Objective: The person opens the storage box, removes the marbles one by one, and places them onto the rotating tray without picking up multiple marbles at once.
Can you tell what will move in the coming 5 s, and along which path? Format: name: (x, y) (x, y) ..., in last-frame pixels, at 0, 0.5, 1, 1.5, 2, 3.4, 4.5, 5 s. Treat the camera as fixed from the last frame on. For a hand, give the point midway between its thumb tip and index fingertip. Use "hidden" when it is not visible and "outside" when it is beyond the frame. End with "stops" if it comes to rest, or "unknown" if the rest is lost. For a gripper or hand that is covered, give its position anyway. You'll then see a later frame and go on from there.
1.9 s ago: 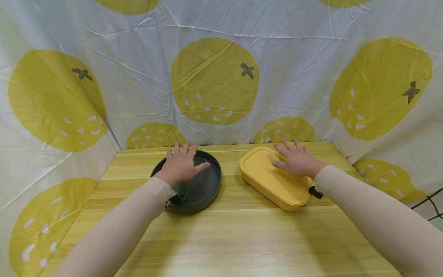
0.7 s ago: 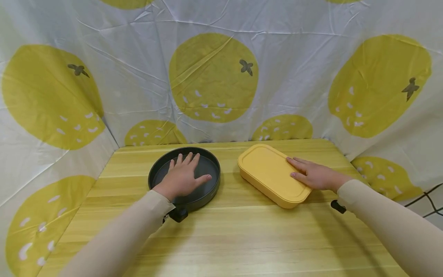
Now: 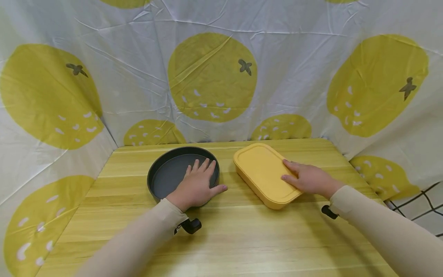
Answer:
yellow storage box: (267, 182) (262, 181) (259, 180) (259, 178) (261, 179) (261, 179) (261, 176) (261, 174)
yellow box lid: (269, 173) (263, 172) (259, 171) (259, 169) (261, 170) (261, 169) (268, 160) (271, 153)
left hand: (225, 174) (245, 185) (251, 192) stops
right hand: (287, 169) (283, 170) (280, 172) (278, 174) (256, 188) (254, 195) (267, 182) (281, 175)

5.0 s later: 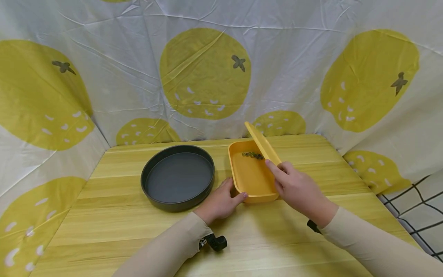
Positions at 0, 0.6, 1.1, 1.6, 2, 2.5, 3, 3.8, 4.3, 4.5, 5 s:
yellow box lid: (265, 150) (282, 157) (293, 159) (299, 162) (300, 165) (300, 169) (297, 174) stops
right hand: (276, 172) (295, 168) (311, 169) (325, 173) (329, 177) (329, 183) (335, 185) (324, 174) (311, 165) (305, 160) (280, 149)

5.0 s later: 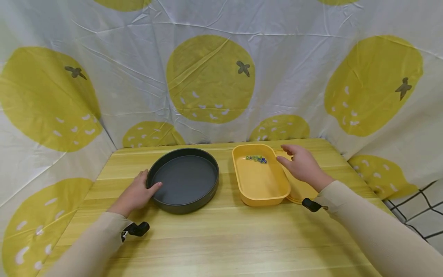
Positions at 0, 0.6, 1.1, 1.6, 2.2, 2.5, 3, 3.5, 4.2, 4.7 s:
green glass marble: hidden hidden hidden hidden hidden hidden (245, 159) (245, 160) (235, 150) (215, 155)
right hand: (284, 152) (262, 144) (254, 141) (249, 154) (251, 158) (248, 160) (248, 164) (247, 165) (236, 151) (216, 156)

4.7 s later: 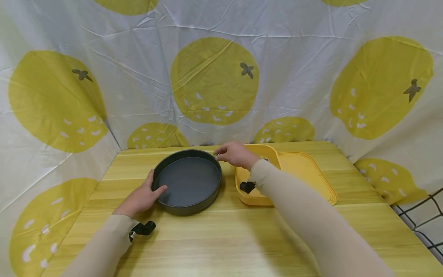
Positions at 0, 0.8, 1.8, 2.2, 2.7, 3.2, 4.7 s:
green glass marble: (216, 157) (203, 164) (162, 174) stops
blue glass marble: hidden hidden hidden hidden hidden (252, 161) (238, 150)
right hand: (219, 157) (206, 165) (249, 149) (257, 156) (257, 160) (255, 163) (241, 151)

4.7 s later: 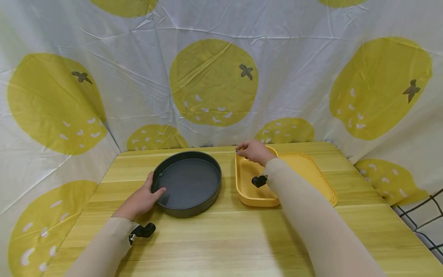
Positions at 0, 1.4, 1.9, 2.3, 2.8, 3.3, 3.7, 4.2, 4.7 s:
blue glass marble: (237, 151) (203, 159) (195, 163) (192, 164) (176, 167) stops
right hand: (241, 152) (206, 161) (199, 164) (195, 167) (198, 163) (222, 148) (240, 146) (254, 152) (254, 157)

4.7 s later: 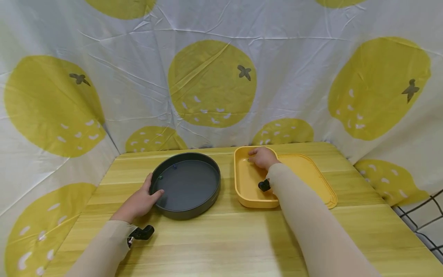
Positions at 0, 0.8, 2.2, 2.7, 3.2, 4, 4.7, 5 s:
clear greenish glass marble: hidden hidden (245, 160) (237, 152) (226, 152) (206, 158) (195, 162) (191, 163)
right hand: (253, 158) (253, 164) (249, 162) (241, 154) (229, 153) (209, 159) (198, 164) (195, 165)

